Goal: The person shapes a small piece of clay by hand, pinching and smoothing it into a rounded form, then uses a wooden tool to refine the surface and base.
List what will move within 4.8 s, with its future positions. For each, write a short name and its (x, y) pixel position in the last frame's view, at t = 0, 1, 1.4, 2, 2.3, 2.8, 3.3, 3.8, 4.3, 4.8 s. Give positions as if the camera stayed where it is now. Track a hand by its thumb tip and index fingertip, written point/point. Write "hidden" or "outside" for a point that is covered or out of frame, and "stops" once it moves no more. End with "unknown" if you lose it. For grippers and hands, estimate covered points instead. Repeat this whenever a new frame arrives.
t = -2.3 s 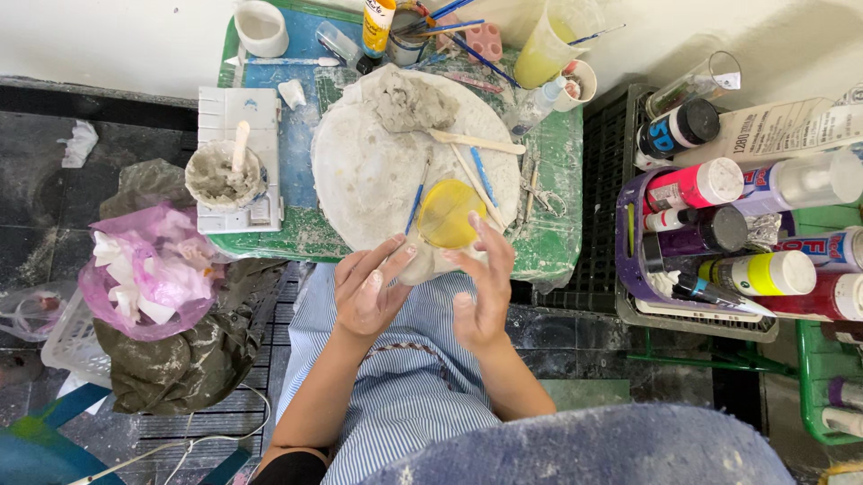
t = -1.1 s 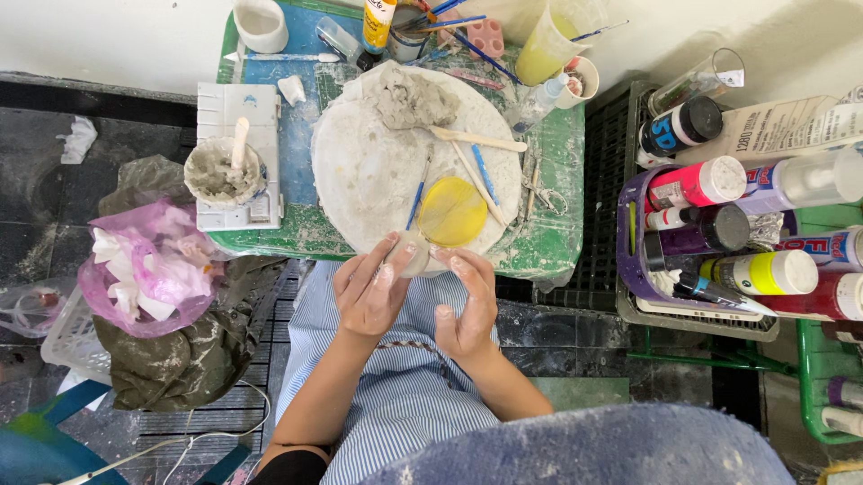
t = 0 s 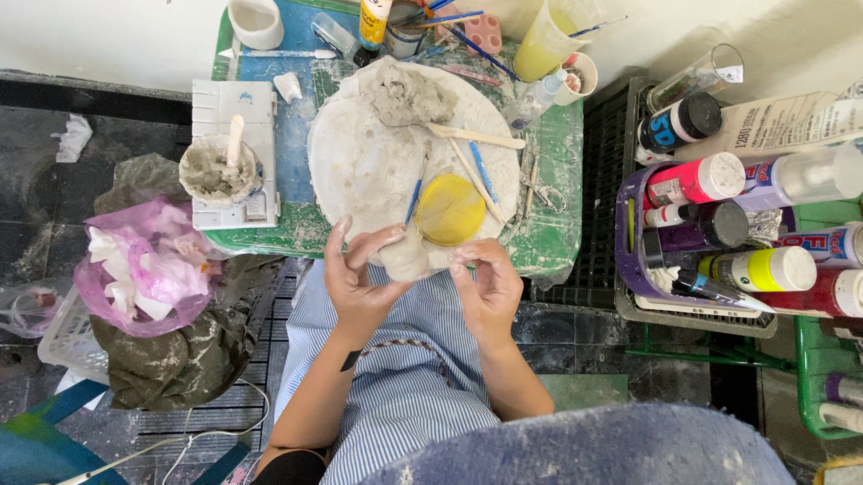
small rounded clay piece: (405, 257) (409, 268) (408, 271) (408, 273) (410, 274) (400, 283) (405, 267) (412, 260) (419, 264) (420, 263)
left hand: (421, 272)/(347, 217) (426, 296)/(366, 213) (426, 300)/(372, 211) (416, 305)/(381, 213) (427, 302)/(375, 225) (408, 319)/(371, 231) (407, 277)/(386, 237) (410, 265)/(403, 258) (412, 267)/(413, 265) (408, 264)/(401, 261)
right hand: (455, 264)/(464, 253) (433, 282)/(425, 256) (451, 285)/(436, 262) (434, 272)/(442, 230) (427, 283)/(415, 221) (448, 264)/(418, 228) (411, 297)/(431, 230) (411, 282)/(428, 222) (426, 291)/(430, 217) (434, 284)/(430, 212)

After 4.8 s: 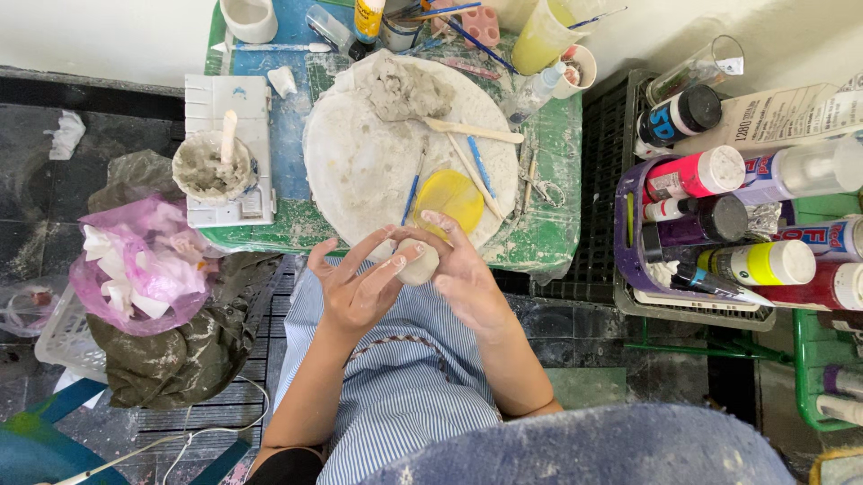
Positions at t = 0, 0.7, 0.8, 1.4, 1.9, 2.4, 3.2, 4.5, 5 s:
small rounded clay piece: (417, 261) (415, 265) (415, 265) (421, 264) (412, 269) (410, 262) (344, 226) (401, 256) (409, 265)
pointed wooden modeling tool: (475, 175) (475, 175) (475, 175) (475, 175) (475, 175) (475, 175) (483, 177) (505, 262) (488, 321)
left hand: (404, 262)/(397, 260) (411, 271)/(399, 246) (412, 268)/(399, 247) (407, 266)/(403, 259) (418, 272)/(379, 243) (413, 271)/(385, 240) (358, 241)/(323, 209) (412, 273)/(385, 244) (419, 279)/(399, 257)
right hand: (431, 283)/(426, 210) (441, 275)/(433, 211) (427, 281)/(431, 213) (432, 280)/(428, 212) (456, 269)/(445, 213) (447, 267)/(451, 253) (488, 203)/(481, 182) (509, 247)/(491, 245) (451, 298)/(460, 286)

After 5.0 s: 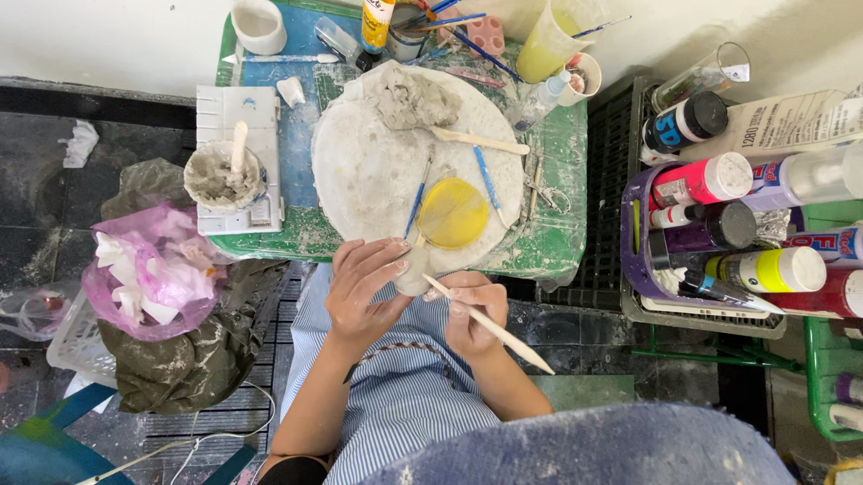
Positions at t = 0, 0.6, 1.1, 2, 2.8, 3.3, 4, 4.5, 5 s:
small rounded clay piece: (411, 269) (414, 267) (415, 265) (416, 264) (414, 260) (415, 255) (392, 249) (393, 250) (397, 256)
pointed wooden modeling tool: (488, 325) (478, 327) (472, 332) (478, 322) (465, 308) (478, 317) (465, 178) (403, 131) (424, 133)
large rough lump of grey clay: (414, 101) (414, 101) (414, 101) (414, 101) (414, 101) (414, 101) (414, 101) (403, 106) (394, 113)
left hand: (422, 283)/(402, 261) (424, 279)/(407, 261) (422, 279)/(408, 259) (418, 278)/(408, 258) (416, 275)/(406, 253) (413, 272)/(405, 248) (403, 257)/(357, 241) (409, 266)/(365, 235) (410, 273)/(368, 242)
right hand: (453, 302)/(461, 290) (443, 297)/(454, 289) (441, 302)/(451, 296) (448, 296)/(453, 289) (436, 280)/(441, 277) (437, 302)/(452, 298) (433, 151)/(445, 115) (402, 126)/(397, 94) (408, 120)/(419, 97)

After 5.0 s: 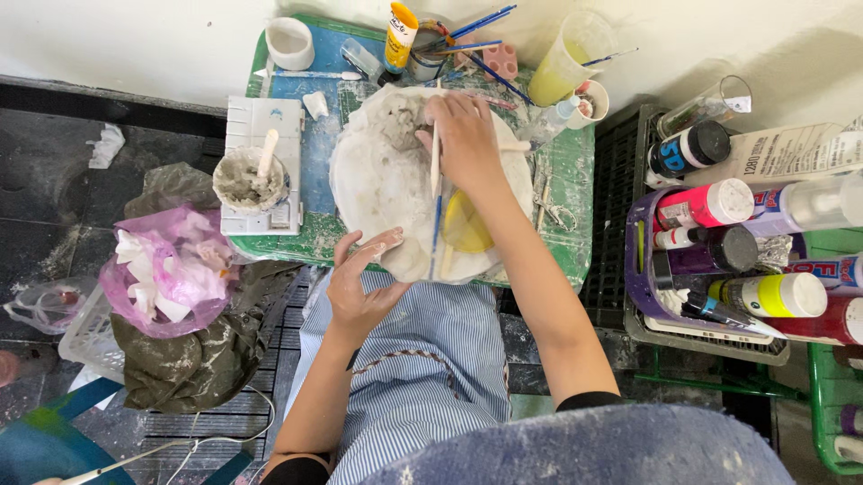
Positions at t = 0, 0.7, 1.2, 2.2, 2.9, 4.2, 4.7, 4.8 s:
small rounded clay piece: (407, 259) (420, 265) (420, 267) (422, 270) (428, 272) (409, 267) stops
pointed wooden modeling tool: (436, 141) (472, 273) (480, 271) (480, 268) (486, 269) (479, 308) stops
left hand: (418, 276)/(380, 244) (430, 281)/(401, 259) (428, 282)/(396, 261) (428, 285)/(402, 261) (431, 288)/(410, 265) (423, 278)/(391, 270) stops
right hand: (420, 130)/(431, 107) (431, 279)/(445, 249) (450, 284)/(452, 252) (440, 278)/(451, 249) (445, 272)/(457, 250) (443, 289)/(457, 284) stops

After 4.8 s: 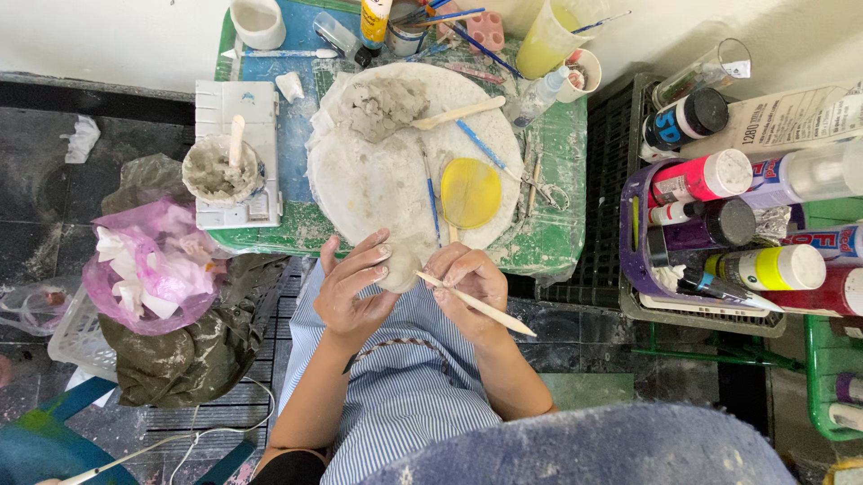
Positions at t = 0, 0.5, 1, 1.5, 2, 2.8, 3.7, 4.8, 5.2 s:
small rounded clay piece: (399, 268) (346, 247) (350, 247) (355, 249) (359, 251) (363, 252) (357, 254) (368, 258) (382, 266)
pointed wooden modeling tool: (476, 303) (431, 152) (426, 148) (465, 165) (432, 161) (490, 192) (475, 107) (449, 197) (475, 263)
left hand: (415, 276)/(381, 268) (369, 258)/(327, 246) (371, 258)/(330, 245) (375, 259)/(335, 247) (379, 263)/(339, 247) (383, 264)/(342, 249) (378, 266)/(337, 251) (389, 270)/(349, 255) (398, 275)/(363, 265)
right hand: (437, 288)/(452, 282) (408, 139)/(408, 119) (407, 133)/(403, 119) (429, 163)/(425, 150) (424, 137)/(417, 127) (457, 191)/(453, 187) (419, 107)/(439, 103) (427, 210)/(423, 210) (437, 265)/(438, 260)

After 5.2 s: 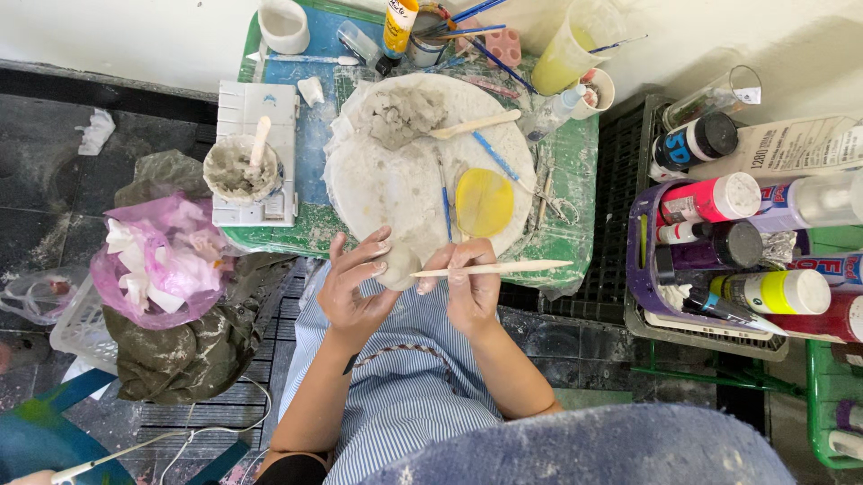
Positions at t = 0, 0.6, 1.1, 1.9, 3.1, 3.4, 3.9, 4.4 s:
small rounded clay piece: (398, 267) (406, 269) (411, 271) (412, 271) (412, 261) (416, 258) (417, 257) (405, 262)
pointed wooden modeling tool: (491, 268) (494, 267) (499, 261) (510, 258) (512, 281) (478, 309) (467, 319) (503, 286)
left hand: (413, 277)/(380, 265) (416, 277)/(389, 268) (419, 280)/(396, 270) (422, 282)/(392, 269) (418, 268)/(399, 261) (417, 266)/(400, 259) (419, 264)/(401, 255) (421, 276)/(378, 250)
right hand: (453, 269)/(453, 264) (456, 270)/(455, 264) (464, 262)/(463, 258) (479, 254)/(475, 250) (497, 266)/(489, 257) (461, 291)/(468, 278) (448, 313)/(454, 299) (454, 266)/(485, 259)

